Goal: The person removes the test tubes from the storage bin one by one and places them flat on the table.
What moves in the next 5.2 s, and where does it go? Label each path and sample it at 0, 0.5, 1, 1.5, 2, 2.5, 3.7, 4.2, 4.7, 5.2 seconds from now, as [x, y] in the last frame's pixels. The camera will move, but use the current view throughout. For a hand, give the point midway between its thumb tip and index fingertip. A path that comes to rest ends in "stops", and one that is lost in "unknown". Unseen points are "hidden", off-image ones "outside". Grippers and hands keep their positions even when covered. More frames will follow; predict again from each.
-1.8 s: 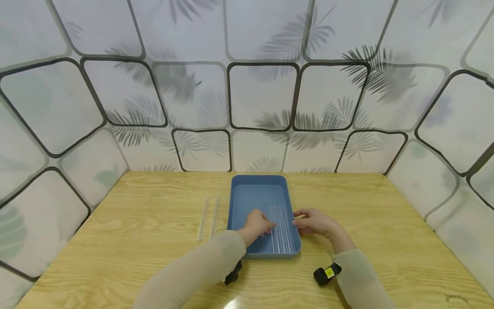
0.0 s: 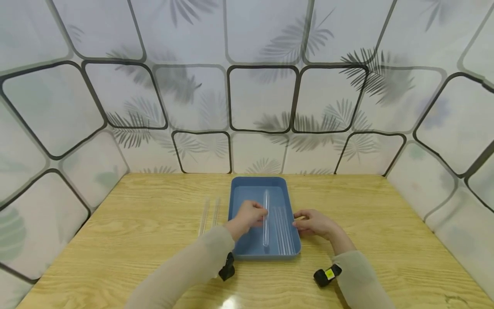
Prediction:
clear glass test tube: [266, 219] [261, 211] [250, 209] [228, 210] [210, 215] [199, 217] [191, 221] stops
left hand: [266, 211] [261, 203] [250, 201] [228, 202] [210, 206] [200, 207] [191, 215] stops

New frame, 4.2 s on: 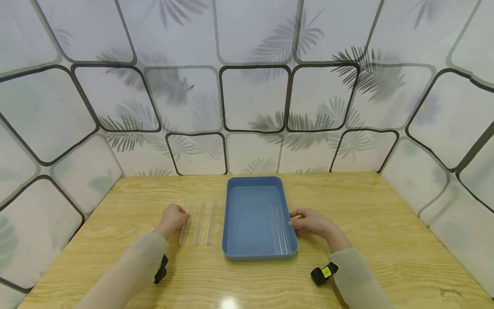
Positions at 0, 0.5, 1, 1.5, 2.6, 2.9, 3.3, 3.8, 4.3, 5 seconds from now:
left hand: [187, 217] [188, 216] [187, 217] [186, 218] [186, 218] [187, 218] [186, 219] [187, 219] [186, 217] [197, 208]

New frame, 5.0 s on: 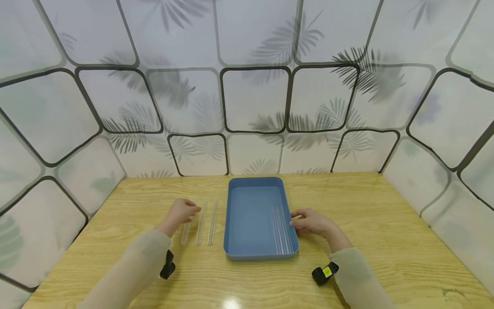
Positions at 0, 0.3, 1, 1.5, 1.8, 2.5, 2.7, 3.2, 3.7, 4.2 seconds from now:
left hand: [199, 208] [215, 203] [243, 200] [254, 210] [261, 218] [270, 222] [272, 222] [273, 223] [276, 226] [278, 227]

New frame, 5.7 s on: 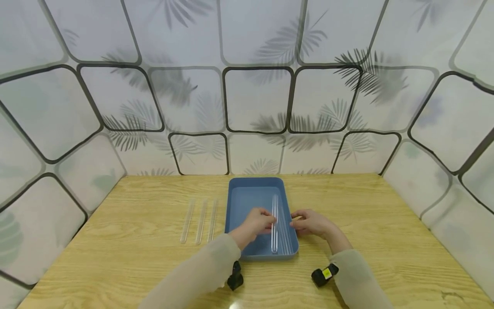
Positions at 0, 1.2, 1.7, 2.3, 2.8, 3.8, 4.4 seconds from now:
clear glass test tube: [275, 223] [237, 216] [225, 217] [216, 218] [204, 220] [190, 222] [182, 223]
left hand: [275, 218] [238, 211] [225, 212] [216, 213] [204, 213] [190, 217] [181, 217]

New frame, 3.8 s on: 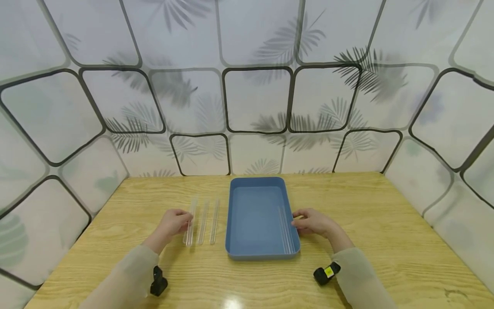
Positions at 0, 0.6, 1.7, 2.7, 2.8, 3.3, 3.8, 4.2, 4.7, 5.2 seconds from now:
clear glass test tube: [191, 222] [183, 223] [178, 219] [176, 221] stops
left hand: [191, 217] [183, 218] [179, 215] [177, 218] [177, 219] [176, 219] [177, 219] [177, 218] stops

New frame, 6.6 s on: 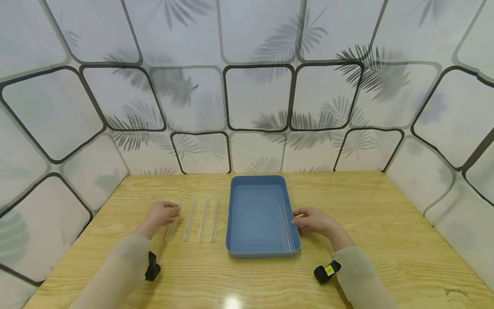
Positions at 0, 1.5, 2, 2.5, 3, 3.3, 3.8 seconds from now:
left hand: [180, 208] [218, 210] [232, 207] [241, 205] [256, 212] [261, 216] [270, 221]

